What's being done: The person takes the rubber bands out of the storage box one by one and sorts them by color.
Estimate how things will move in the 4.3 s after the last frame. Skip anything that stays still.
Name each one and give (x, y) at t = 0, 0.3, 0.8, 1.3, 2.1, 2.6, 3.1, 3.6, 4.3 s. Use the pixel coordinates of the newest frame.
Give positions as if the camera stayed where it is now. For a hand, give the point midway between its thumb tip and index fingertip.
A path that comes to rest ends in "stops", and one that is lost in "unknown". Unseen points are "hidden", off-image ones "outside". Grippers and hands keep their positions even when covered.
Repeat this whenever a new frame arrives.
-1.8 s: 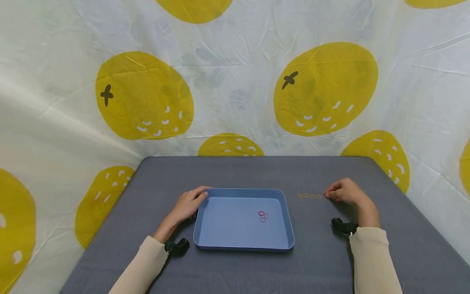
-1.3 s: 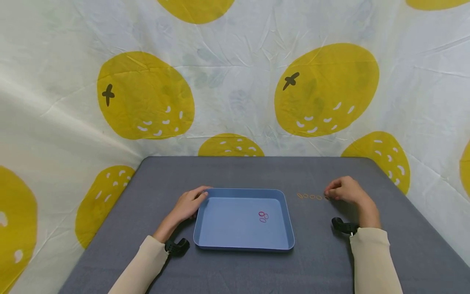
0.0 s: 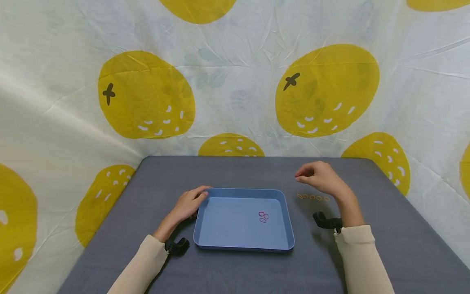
red rubber band: (261, 214) (261, 214) (261, 214) (261, 214) (261, 214) (261, 214) (260, 213) (258, 207) (269, 200)
right hand: (302, 180) (293, 179) (281, 180) (259, 188) (253, 201) (263, 211) (265, 212) (264, 206) (274, 201)

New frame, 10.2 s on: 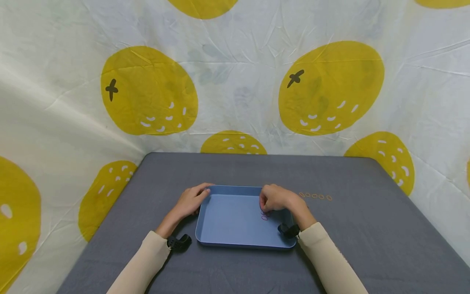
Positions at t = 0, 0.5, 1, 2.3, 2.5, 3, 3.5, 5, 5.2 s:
red rubber band: (264, 211) (264, 209) (262, 207) (267, 198) (270, 197) (279, 199) (288, 202) (294, 204) (294, 204)
right hand: (269, 211) (270, 209) (269, 208) (272, 199) (275, 199) (283, 199) (293, 202) (300, 205) (301, 205)

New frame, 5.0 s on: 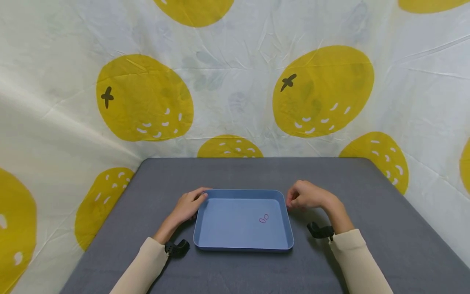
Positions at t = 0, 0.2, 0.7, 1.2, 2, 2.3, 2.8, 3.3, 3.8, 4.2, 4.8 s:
red rubber band: (289, 207) (289, 207) (290, 207) (296, 207) (312, 206) stops
right hand: (295, 207) (296, 207) (298, 208) (305, 207) (320, 206) (318, 207) (320, 202) (303, 192) (284, 195) (264, 195) (264, 208)

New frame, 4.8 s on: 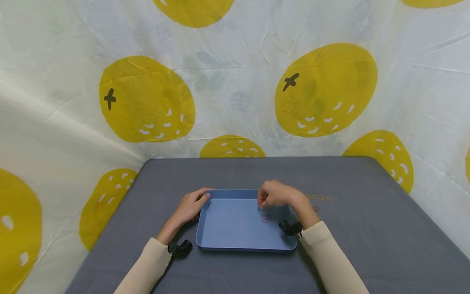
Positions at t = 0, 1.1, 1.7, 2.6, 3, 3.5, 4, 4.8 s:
red rubber band: (265, 220) (265, 220) (263, 220) (260, 211) (259, 209) (259, 204) (267, 202) (298, 199)
right hand: (266, 209) (269, 217) (268, 221) (266, 211) (264, 209) (263, 205) (272, 202) (303, 201)

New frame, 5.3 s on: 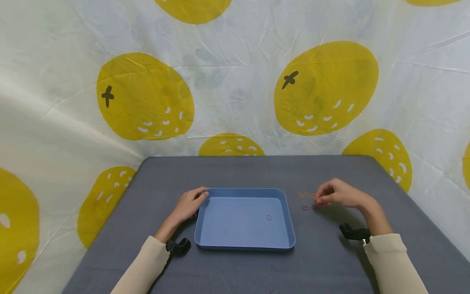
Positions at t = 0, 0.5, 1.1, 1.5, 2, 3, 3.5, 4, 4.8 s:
right hand: (323, 203) (327, 205) (329, 208) (329, 207) (328, 203) (298, 197) (276, 204) (272, 210) (271, 215)

